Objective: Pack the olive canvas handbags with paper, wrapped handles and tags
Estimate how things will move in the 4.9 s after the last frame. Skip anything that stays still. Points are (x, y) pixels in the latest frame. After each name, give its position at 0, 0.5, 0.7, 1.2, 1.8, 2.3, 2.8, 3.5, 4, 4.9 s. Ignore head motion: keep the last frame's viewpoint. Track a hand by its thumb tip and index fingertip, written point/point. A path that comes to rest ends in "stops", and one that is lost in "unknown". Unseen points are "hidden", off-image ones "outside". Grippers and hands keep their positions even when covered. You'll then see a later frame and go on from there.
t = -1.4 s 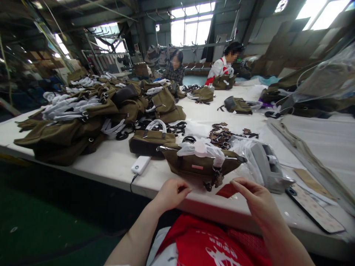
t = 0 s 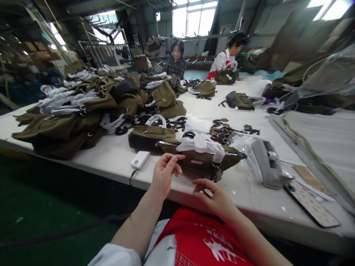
brown hang tag with barcode: (195, 197) (210, 207) (208, 203) (205, 210) (208, 199) (194, 176) (185, 167) (187, 167) (188, 169) (177, 167)
left hand: (177, 157)/(175, 162) (169, 155)/(168, 159) (170, 155)/(167, 159) (170, 156)/(167, 159) (193, 171)/(189, 174) (178, 165)/(178, 168) (173, 146)/(175, 147) (183, 149)/(183, 151) (184, 151)/(183, 152) (171, 158)/(173, 164)
right hand: (196, 192)/(193, 186) (200, 191)/(199, 182) (202, 191)/(201, 188) (201, 197)/(195, 197) (208, 187)/(204, 189) (193, 170)/(191, 171) (187, 154)/(186, 157) (188, 151)/(186, 152) (188, 152)/(186, 152) (201, 168)/(198, 167)

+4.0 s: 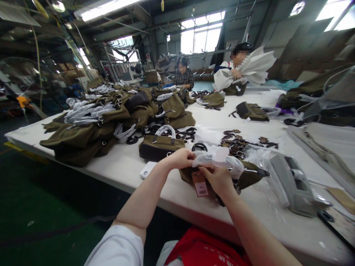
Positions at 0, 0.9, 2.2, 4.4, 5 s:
brown hang tag with barcode: (200, 184) (188, 181) stops
white wrapping paper sheet: hidden hidden hidden (333, 245) (194, 232)
left hand: (197, 165)/(196, 166) (183, 172)/(185, 178) (238, 236)/(236, 240) (223, 218)/(231, 212) (195, 214)/(193, 213)
right hand: (201, 167)/(198, 167) (216, 185)/(213, 184) (300, 201)/(295, 203) (353, 264)/outside (232, 211)/(233, 200)

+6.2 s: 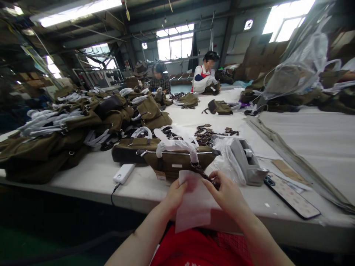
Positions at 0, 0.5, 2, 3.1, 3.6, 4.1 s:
white wrapping paper sheet: (194, 201) (194, 201) (196, 197) (199, 194) (190, 191) (184, 195)
dark bag charm with strap: (210, 180) (201, 176) (196, 175) (202, 190) (190, 193) (182, 200)
left hand: (190, 182)/(192, 180) (191, 181)/(193, 179) (192, 175)/(192, 168) (200, 171)/(198, 167) (198, 173)/(198, 171) (196, 178)/(198, 173)
right hand: (203, 180)/(208, 181) (204, 174)/(205, 176) (204, 180)/(202, 176) (203, 173)/(203, 177) (201, 169)/(195, 174) (196, 167)/(203, 176)

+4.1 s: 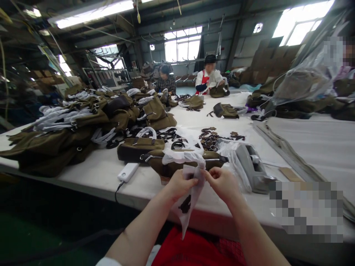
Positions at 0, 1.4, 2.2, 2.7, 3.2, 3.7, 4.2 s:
white wrapping paper sheet: (189, 198) (192, 209) (195, 202) (196, 200) (193, 200) (189, 204) (188, 207)
dark bag charm with strap: (186, 202) (190, 209) hidden hidden (190, 207) (188, 209) hidden
left hand: (201, 181)/(203, 177) (206, 181)/(205, 185) (207, 179)/(204, 183) (207, 180)/(205, 186) (205, 179)/(203, 182) (203, 179)/(202, 183) (197, 174)/(206, 187)
right hand: (201, 170)/(207, 180) (201, 174)/(206, 181) (277, 175)/(274, 181) (275, 173)/(271, 175) (255, 181)/(254, 186) (202, 174)/(209, 185) (206, 175)/(207, 187)

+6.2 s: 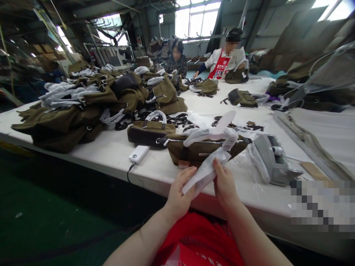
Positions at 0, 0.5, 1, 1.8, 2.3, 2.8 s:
white wrapping paper sheet: (206, 172) (206, 174) (210, 178) (217, 180) (218, 179) (218, 177)
left hand: (196, 185)/(196, 171) (189, 184)/(196, 183) (210, 193)/(207, 185) (221, 193)/(215, 191) (222, 192)/(216, 191) (218, 191)/(213, 185)
right hand: (214, 160)/(209, 166) (215, 161)/(213, 174) (219, 161)/(213, 173) (303, 167)/(294, 169) (308, 182)/(304, 186) (236, 190)/(236, 198)

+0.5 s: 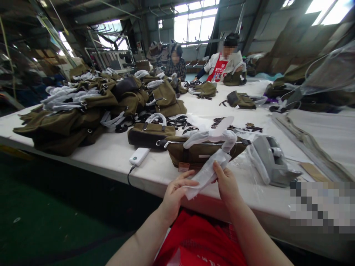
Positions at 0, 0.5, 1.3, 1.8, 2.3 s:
white wrapping paper sheet: (206, 175) (209, 179) (216, 181) (217, 180) (218, 178)
left hand: (189, 185)/(196, 184) (210, 194)/(207, 187) (220, 194)/(215, 192) (222, 192)/(216, 192) (218, 192)/(213, 187)
right hand: (214, 162)/(213, 175) (218, 163)/(213, 174) (300, 167)/(292, 169) (306, 182)/(303, 186) (236, 190)/(236, 198)

